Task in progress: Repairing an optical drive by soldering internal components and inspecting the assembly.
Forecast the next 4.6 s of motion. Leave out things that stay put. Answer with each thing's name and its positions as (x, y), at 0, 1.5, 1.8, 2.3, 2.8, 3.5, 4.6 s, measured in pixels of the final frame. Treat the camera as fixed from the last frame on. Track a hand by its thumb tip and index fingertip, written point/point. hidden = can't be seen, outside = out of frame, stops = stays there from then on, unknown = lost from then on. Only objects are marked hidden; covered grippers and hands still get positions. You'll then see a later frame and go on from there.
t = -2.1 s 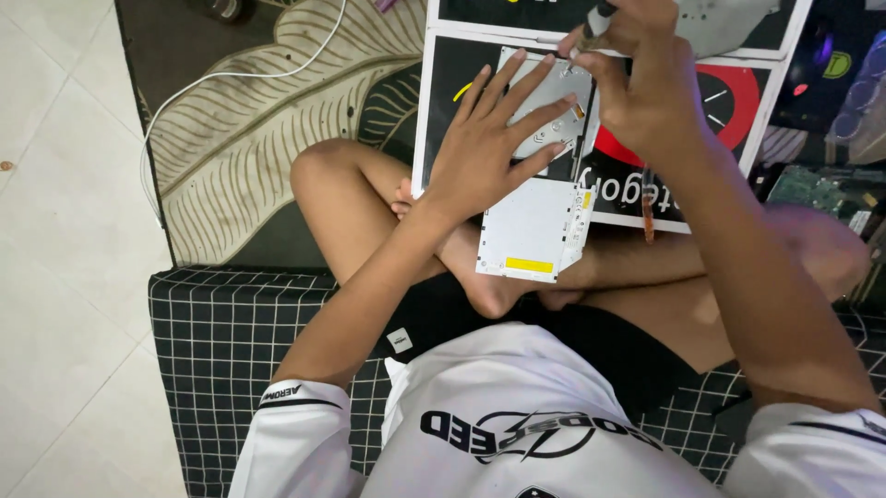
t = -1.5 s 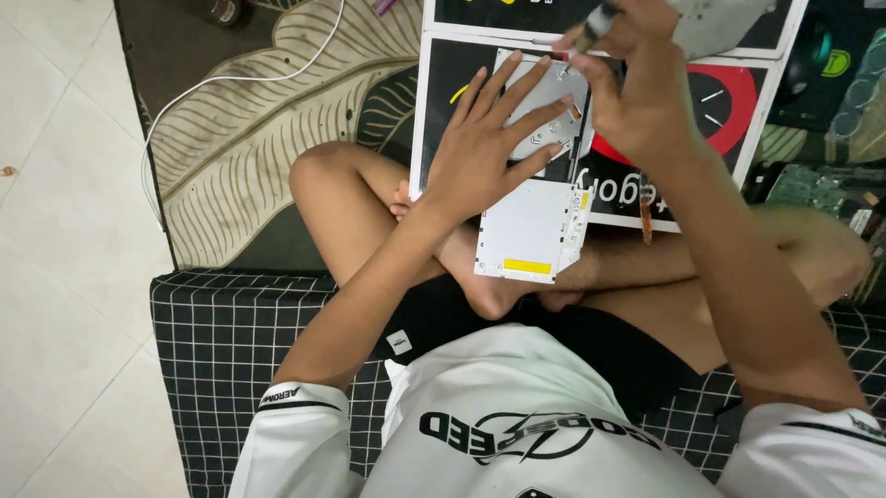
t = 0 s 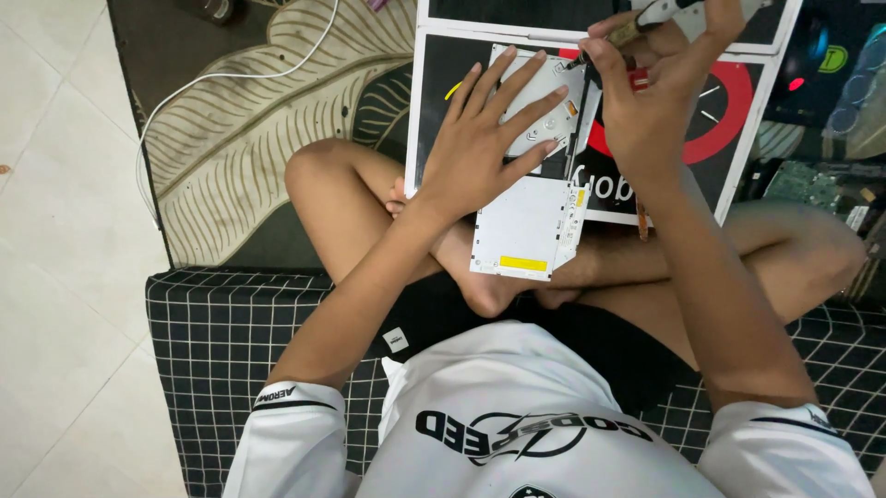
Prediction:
precision screwdriver with black, white and gold handle: (640, 24) (621, 24) (618, 29) (606, 42) hidden hidden (658, 47)
left hand: (555, 144)/(564, 88) (552, 62)/(553, 53) (552, 69)/(551, 54) (551, 65)/(544, 52) (549, 64)/(540, 53) (550, 65)/(538, 55) (555, 61)/(546, 55)
right hand: (588, 37)/outside (609, 41)/outside (585, 44)/(649, 1) (594, 52)/(687, 12) (588, 47)/(644, 28) (576, 54)/(675, 20) (603, 59)/(719, 23)

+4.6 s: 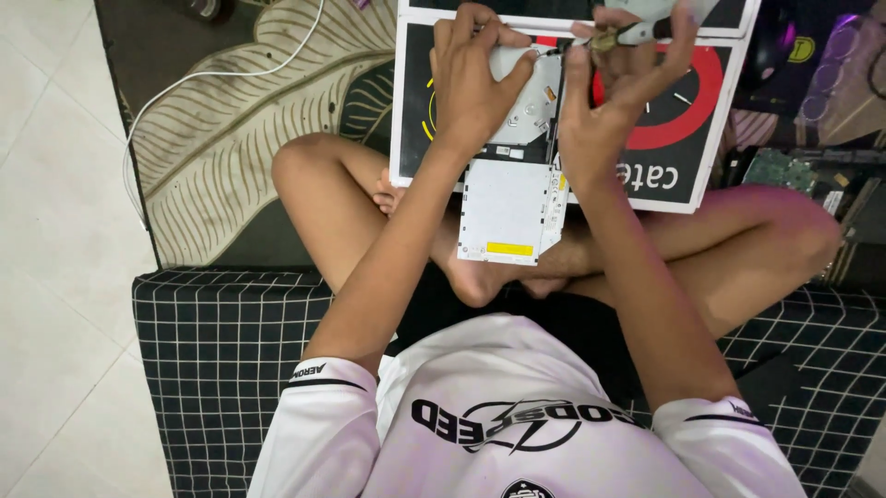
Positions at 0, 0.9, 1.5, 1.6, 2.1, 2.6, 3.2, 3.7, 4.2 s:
precision screwdriver with black, white and gold handle: (623, 37) (644, 46) (631, 44) (629, 45) (630, 49) (642, 38) (655, 40) stops
left hand: (530, 57)/(521, 51) (544, 69)/(535, 44) stops
right hand: (575, 52)/(676, 11) (616, 49)/(717, 31) (607, 51)/(699, 23) (606, 52)/(698, 26) (606, 55)/(695, 34) (615, 45)/(712, 20) (632, 49)/(737, 35) stops

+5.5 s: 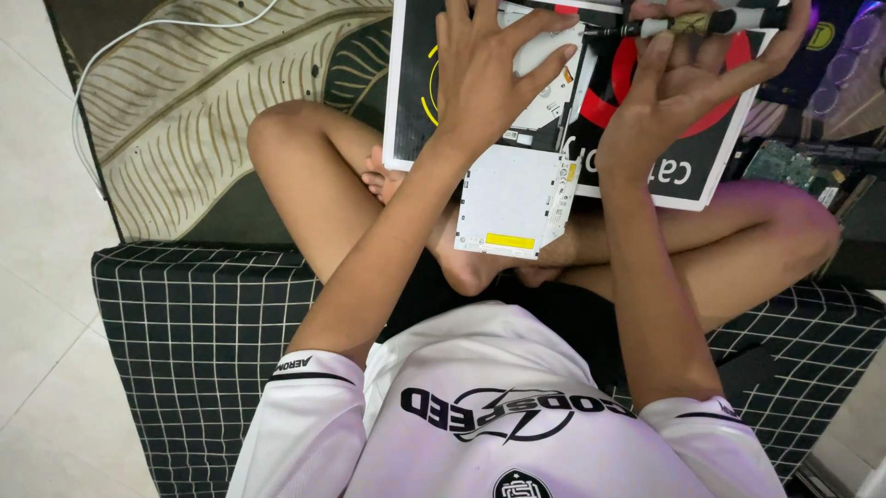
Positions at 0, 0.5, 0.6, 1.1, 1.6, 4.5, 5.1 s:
precision screwdriver with black, white and gold handle: (692, 24) (680, 25) (684, 27) (687, 25) (678, 25) (656, 31) (656, 33)
right hand: (667, 34)/(792, 18) (656, 33)/(766, 31) (660, 32)/(781, 37) (662, 27)/(780, 29) (652, 27)/(763, 19) (635, 48)/(720, 33) (637, 48)/(723, 36)

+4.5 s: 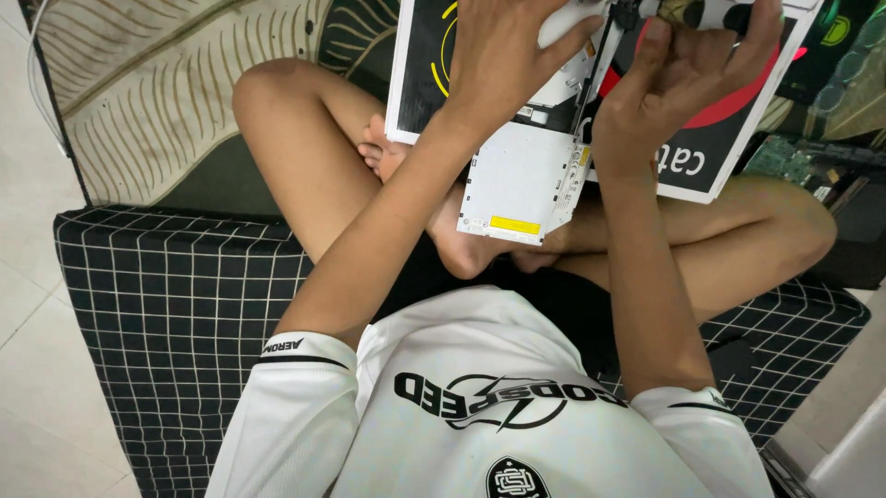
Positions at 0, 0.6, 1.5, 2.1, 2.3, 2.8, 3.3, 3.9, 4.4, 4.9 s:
precision screwdriver with black, white and gold handle: (692, 10) (692, 12) (692, 11) (676, 2) outside outside (873, 48) (862, 308) (786, 294) outside
left hand: (590, 25)/outside (590, 25)/outside (589, 23)/outside (591, 22)/outside (595, 23)/outside (604, 21)/outside (617, 1)/outside (684, 267)/(706, 248) (638, 272)/(660, 256) (601, 91)/(620, 22)
right hand: (665, 28)/(764, 17) (667, 28)/(767, 21) (668, 23)/(767, 21) (642, 0)/outside outside outside (795, 39)/outside (797, 273)/outside (738, 295)/(760, 247) (717, 4)/outside

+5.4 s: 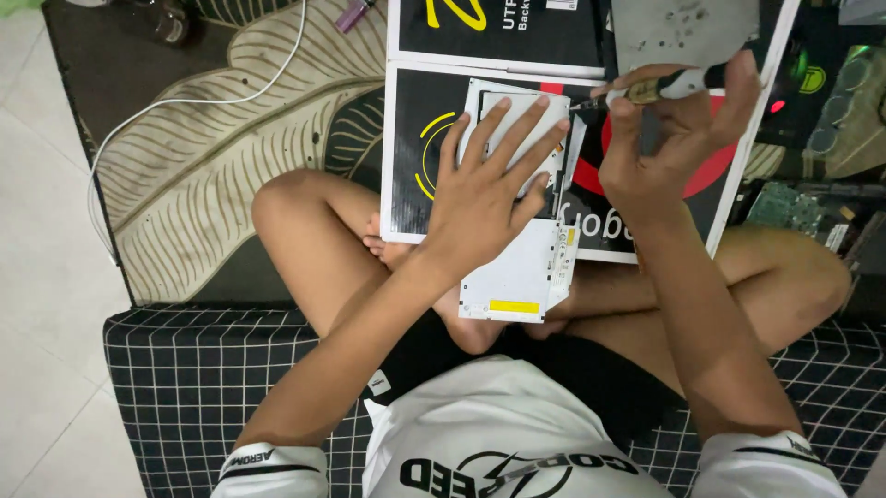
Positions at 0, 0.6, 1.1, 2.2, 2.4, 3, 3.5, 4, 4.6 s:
precision screwdriver with black, white and gold handle: (655, 89) (641, 80) (636, 84) (611, 94) (603, 92) (613, 95) (605, 99) (598, 96) (590, 95)
right hand: (632, 94)/(739, 69) (618, 87)/(708, 63) (613, 87)/(696, 69) (573, 94)/(640, 79) (588, 104)/(621, 74) (581, 103)/(625, 88) (564, 105)/(603, 78) (581, 108)/(582, 95) (575, 96)/(592, 95)

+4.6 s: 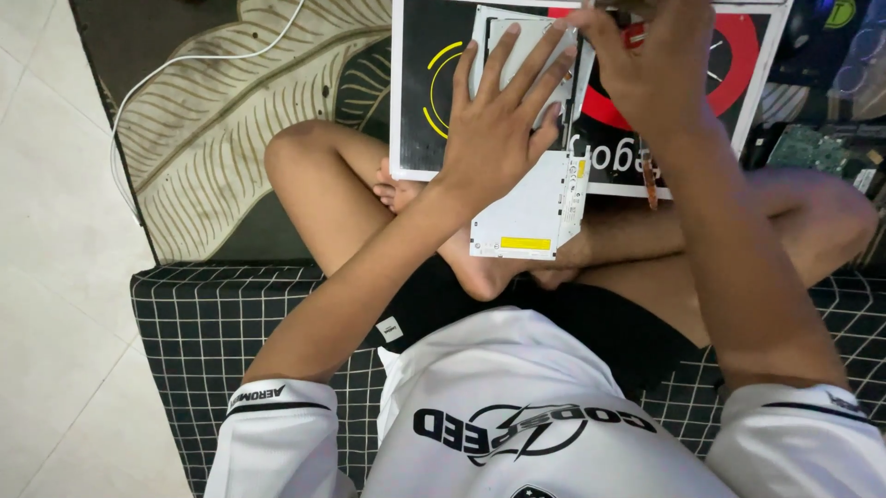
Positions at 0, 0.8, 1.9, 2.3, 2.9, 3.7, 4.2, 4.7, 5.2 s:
precision screwdriver with black, white and gold handle: (598, 4) outside outside (631, 27) (583, 37) (579, 40) (523, 43) (528, 52) (529, 38)
left hand: (559, 105)/(568, 46) (560, 107)/(567, 44) (543, 86)/(548, 44) (509, 101)/(507, 41) (514, 103)/(505, 40) (513, 105)/(505, 44) (513, 106)/(503, 51) (512, 110)/(507, 43) (516, 106)/(510, 45)
right hand: (582, 7)/(600, 3) (590, 20)/outside outside (588, 46)/outside (551, 51)/outside (545, 52)/(649, 8) (517, 70)/(526, 13) (493, 76)/(533, 17) (494, 70)/(529, 27)

